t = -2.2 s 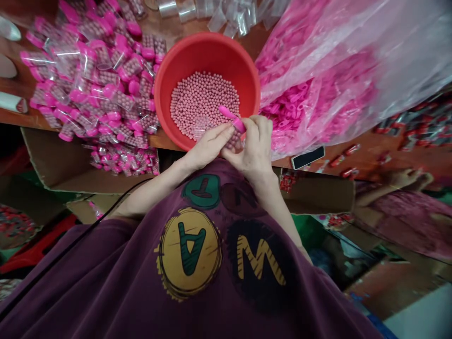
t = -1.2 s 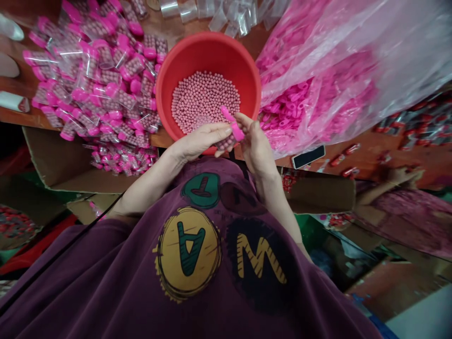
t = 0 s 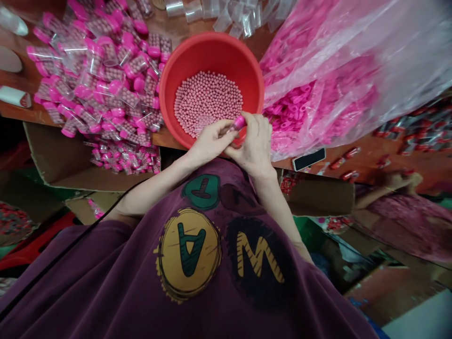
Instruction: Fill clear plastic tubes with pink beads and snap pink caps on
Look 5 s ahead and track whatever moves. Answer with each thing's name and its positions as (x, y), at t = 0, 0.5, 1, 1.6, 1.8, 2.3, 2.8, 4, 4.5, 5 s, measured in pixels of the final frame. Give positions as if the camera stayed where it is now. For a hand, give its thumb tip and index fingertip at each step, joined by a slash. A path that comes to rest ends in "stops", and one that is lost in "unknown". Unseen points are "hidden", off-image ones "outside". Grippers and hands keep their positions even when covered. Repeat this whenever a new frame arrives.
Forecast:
clear plastic tube: (230, 131) (228, 141) hidden hidden hidden hidden hidden hidden hidden hidden
pink cap: (239, 122) (231, 129) (129, 30) hidden hidden hidden hidden hidden hidden hidden
clear plastic tube: hidden hidden hidden (213, 122) (211, 119) (208, 116) (208, 91) (227, 118) (223, 119) (221, 120)
pink cap: hidden hidden hidden hidden hidden hidden hidden (256, 98) (241, 100) (238, 105)
left hand: (242, 128)/(240, 128) (234, 130)/(232, 138) (198, 78)/(196, 77) (208, 126)/(209, 126) (211, 125)/(212, 122) (215, 121)/(212, 107) (210, 98)/(212, 101) (231, 104)/(234, 110) (228, 107)/(230, 111) (226, 108)/(228, 115)
right hand: (226, 141)/(235, 114) (220, 142)/(229, 129) (258, 126)/(257, 121) (222, 127)/(218, 117) (215, 118)/(214, 114) (216, 111)/(215, 119) (228, 128)/(223, 125) (251, 104)/(251, 89) (244, 103)/(236, 95) (241, 108)/(234, 101)

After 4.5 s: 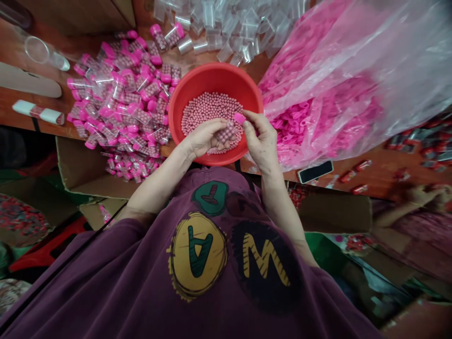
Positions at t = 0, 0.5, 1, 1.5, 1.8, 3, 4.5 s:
clear plastic tube: (225, 134) (223, 134) (222, 134) (224, 134) (226, 137) (224, 143) hidden
pink cap: (239, 118) (237, 121) (235, 122) (233, 125) (233, 129) (230, 136) hidden
left hand: (229, 123)/(231, 127) (227, 124)/(229, 131) (227, 123)/(230, 128) (235, 122)/(232, 130) (236, 123)/(232, 131) (233, 135)/(232, 139) (202, 112)/(205, 117)
right hand: (242, 121)/(235, 114) (240, 124)/(234, 118) (237, 124)/(232, 119) (238, 127)/(231, 125) (237, 135)/(227, 129) (217, 148)/(224, 136) (239, 136)/(237, 134)

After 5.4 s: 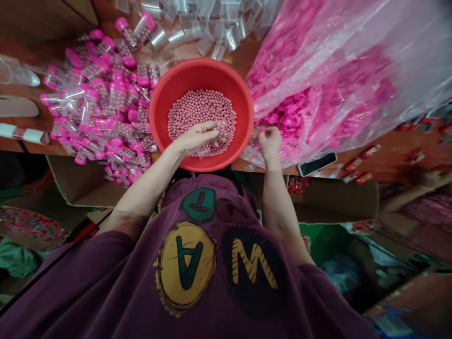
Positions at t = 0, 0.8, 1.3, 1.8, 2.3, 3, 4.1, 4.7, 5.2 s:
clear plastic tube: (218, 129) (218, 126) (215, 134) (216, 144) (215, 153) (215, 153) (210, 149) (214, 148) hidden
pink cap: hidden (228, 119) (224, 133) (221, 137) (223, 145) (221, 146) (217, 145) (216, 139) hidden
left hand: (221, 133)/(227, 129) (218, 133)/(231, 119) (222, 132)/(219, 132) (224, 136)/(221, 138) (222, 147)/(220, 146) (225, 146)/(223, 147) (219, 146)/(216, 147) (216, 142)/(216, 145) unknown
right hand: (263, 130)/(261, 130) (223, 125)/(222, 107) (226, 134)/(219, 119) (225, 139)/(218, 134) (227, 152)/(219, 143) (226, 152)/(218, 141) (209, 157)/(214, 131) (209, 152)/(211, 137) (207, 139)/(201, 131)

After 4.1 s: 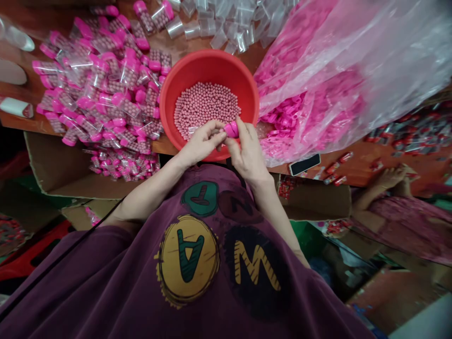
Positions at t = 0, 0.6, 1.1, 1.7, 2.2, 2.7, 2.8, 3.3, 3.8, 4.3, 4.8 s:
clear plastic tube: hidden hidden hidden (206, 130) (203, 104) (224, 123) (224, 122) (216, 131) (208, 139) (218, 134) (224, 131)
right hand: (224, 140)/(228, 117) (215, 142)/(218, 128) (211, 132)/(205, 124) (204, 132)/(206, 136) (245, 134)/(244, 134) (248, 131)/(244, 135) (247, 128)/(244, 132) (226, 133)/(216, 119) (212, 142)/(217, 133) (224, 131)/(217, 128) (232, 132)/(226, 128)

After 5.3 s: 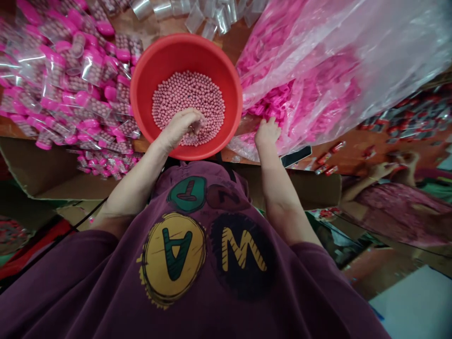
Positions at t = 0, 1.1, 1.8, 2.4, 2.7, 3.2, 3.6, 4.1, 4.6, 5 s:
clear plastic tube: (194, 125) (210, 122) (208, 122) (208, 124) (208, 127) (209, 131) (207, 136) (207, 134) (208, 135) (198, 133)
pink cap: hidden (225, 108) (224, 110) (217, 114) (215, 116) (215, 121) (212, 126) (212, 126) (213, 124) (202, 121)
left hand: (201, 116)/(202, 122) (208, 114)/(217, 111) (207, 106)/(217, 114) (213, 113)/(215, 120) (214, 117)/(213, 123) (216, 122)/(210, 127) (216, 120)/(210, 130) (217, 124)/(211, 125) (213, 125)/(212, 128) (200, 124)/(200, 123)
right hand: (263, 126)/(258, 124) (226, 111)/(224, 103) (222, 115)/(227, 100) (219, 120)/(215, 109) (220, 121)/(214, 112) (219, 126)/(214, 117) (215, 131)/(209, 124) (223, 127)/(226, 112) (197, 138)/(207, 115) (186, 140)/(196, 114)

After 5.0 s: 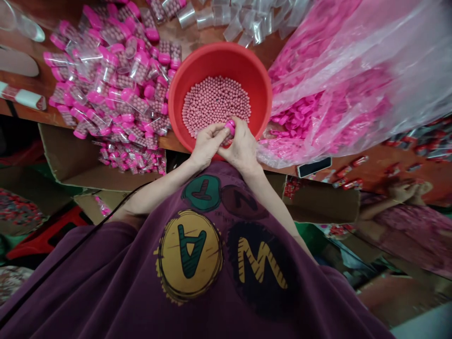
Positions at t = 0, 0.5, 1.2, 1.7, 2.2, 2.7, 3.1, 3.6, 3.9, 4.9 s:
clear plastic tube: (226, 136) (225, 134) (223, 137) (220, 142) (220, 141) (218, 144) hidden hidden hidden hidden
pink cap: (230, 125) (228, 122) (225, 123) (225, 132) (223, 131) (221, 134) hidden hidden hidden hidden
plastic bag of pink caps: (345, 83) (345, 83) (345, 83) (345, 83) (345, 83) (345, 83) (345, 83) (345, 83) (345, 83) (361, 84)
left hand: (230, 127)/(230, 127) (227, 127)/(227, 121) (222, 124)/(225, 121) (223, 129)/(224, 129) (225, 129)/(225, 130) (221, 131)/(221, 133) (148, 55)/(148, 39) (183, 66)/(175, 48) (216, 138)/(216, 134) (271, 143)/(263, 139)
right hand: (212, 142)/(226, 118) (218, 127)/(222, 108) (212, 137)/(222, 111) (219, 139)/(219, 128) (212, 144)/(219, 124) (210, 147)/(216, 130) (220, 140)/(217, 133) (265, 151)/(261, 149) (256, 157)/(252, 155) (297, 151)/(294, 150)

